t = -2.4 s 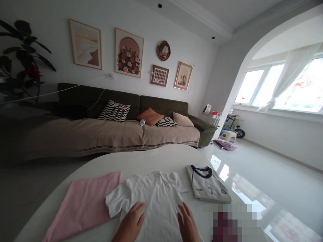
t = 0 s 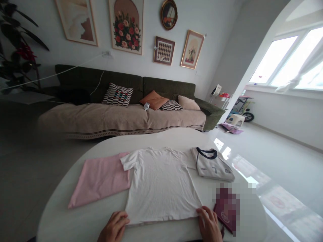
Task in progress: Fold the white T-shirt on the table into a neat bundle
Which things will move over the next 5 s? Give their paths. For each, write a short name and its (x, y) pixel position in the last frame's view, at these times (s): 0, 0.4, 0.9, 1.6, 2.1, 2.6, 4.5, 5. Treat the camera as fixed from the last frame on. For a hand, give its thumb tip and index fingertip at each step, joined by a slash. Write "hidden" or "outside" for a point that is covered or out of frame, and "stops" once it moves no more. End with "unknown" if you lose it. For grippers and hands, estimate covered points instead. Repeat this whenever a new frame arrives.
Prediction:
white T-shirt: (161, 185) (161, 183) (162, 184) (162, 181) (163, 179) (162, 188) (171, 190) (172, 190)
right hand: (200, 216)/(197, 212) (200, 206)/(201, 207) (205, 204)/(205, 204) (208, 198)/(209, 198) (208, 199)/(210, 199) (208, 217)/(206, 217) unknown

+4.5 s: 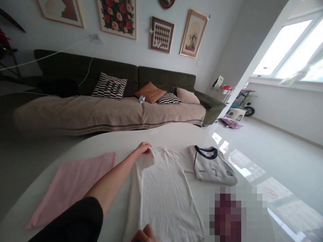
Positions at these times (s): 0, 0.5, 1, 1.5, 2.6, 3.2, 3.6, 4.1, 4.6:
white T-shirt: (164, 195) (165, 196) (166, 194) (164, 189) (166, 183) (165, 189) (167, 190) (155, 193) (159, 191)
left hand: (153, 145)/(152, 145) (154, 149)/(153, 147) (135, 220)/(140, 202) (138, 230)/(142, 199) (134, 211)/(144, 201) (134, 223)/(145, 206) outside/(145, 205) (141, 239)/(145, 205) (141, 239)/(145, 206)

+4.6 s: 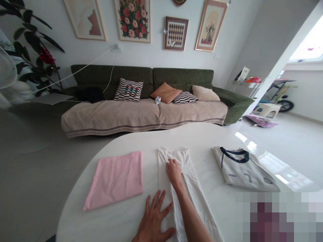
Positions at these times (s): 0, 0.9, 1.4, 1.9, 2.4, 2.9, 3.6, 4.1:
white T-shirt: (186, 192) (181, 195) (180, 198) (180, 200) (180, 200) (179, 195) (188, 175) (187, 189)
left hand: (175, 235)/(174, 204) outside/(179, 232) unknown
right hand: (166, 164)/(167, 161) outside/(198, 226) unknown

